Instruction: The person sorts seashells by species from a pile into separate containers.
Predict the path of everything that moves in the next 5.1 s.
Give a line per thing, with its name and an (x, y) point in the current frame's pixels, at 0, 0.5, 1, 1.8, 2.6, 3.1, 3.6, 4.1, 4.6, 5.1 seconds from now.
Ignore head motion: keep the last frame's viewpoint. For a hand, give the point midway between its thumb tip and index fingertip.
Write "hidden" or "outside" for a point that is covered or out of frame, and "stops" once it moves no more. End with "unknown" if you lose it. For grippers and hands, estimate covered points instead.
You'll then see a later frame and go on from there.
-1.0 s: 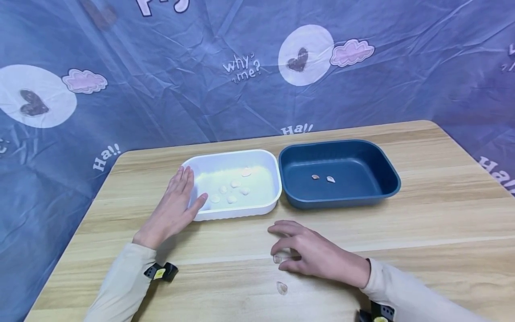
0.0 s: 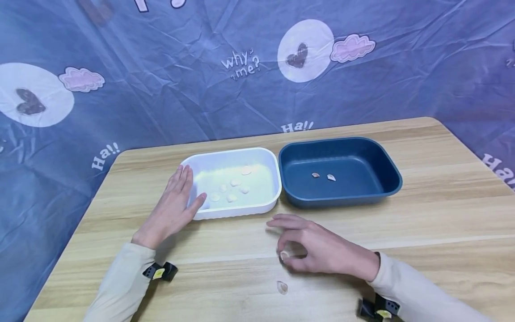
small brown seashell: (284, 256) (291, 243) (302, 227) (333, 188) (340, 176) (334, 174) (325, 177) stops
right hand: (289, 262) (295, 249) (306, 230) (338, 192) (345, 177) (339, 174) (331, 176) (330, 181) (338, 173) (333, 184)

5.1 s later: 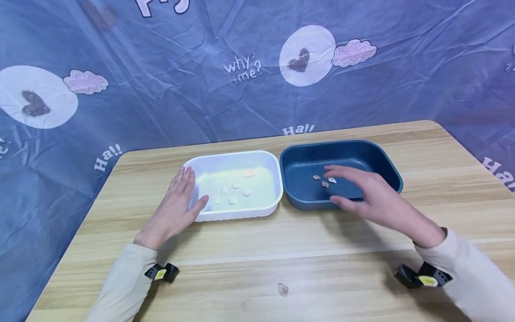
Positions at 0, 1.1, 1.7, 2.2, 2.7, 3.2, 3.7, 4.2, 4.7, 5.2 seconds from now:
right hand: (333, 188) (304, 243) (298, 252) (294, 265) (288, 286) (286, 297) (287, 297) (288, 296) (290, 297) (291, 293)

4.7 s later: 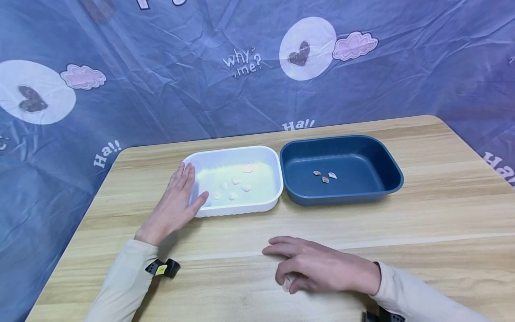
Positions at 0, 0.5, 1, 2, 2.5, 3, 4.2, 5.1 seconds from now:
small beige seashell: (286, 284) (287, 278) (294, 266) (306, 254) (310, 244) (311, 243) (326, 196) hidden
right hand: (292, 292) (293, 288) (299, 276) (311, 264) (316, 253) (316, 252) (332, 200) unknown

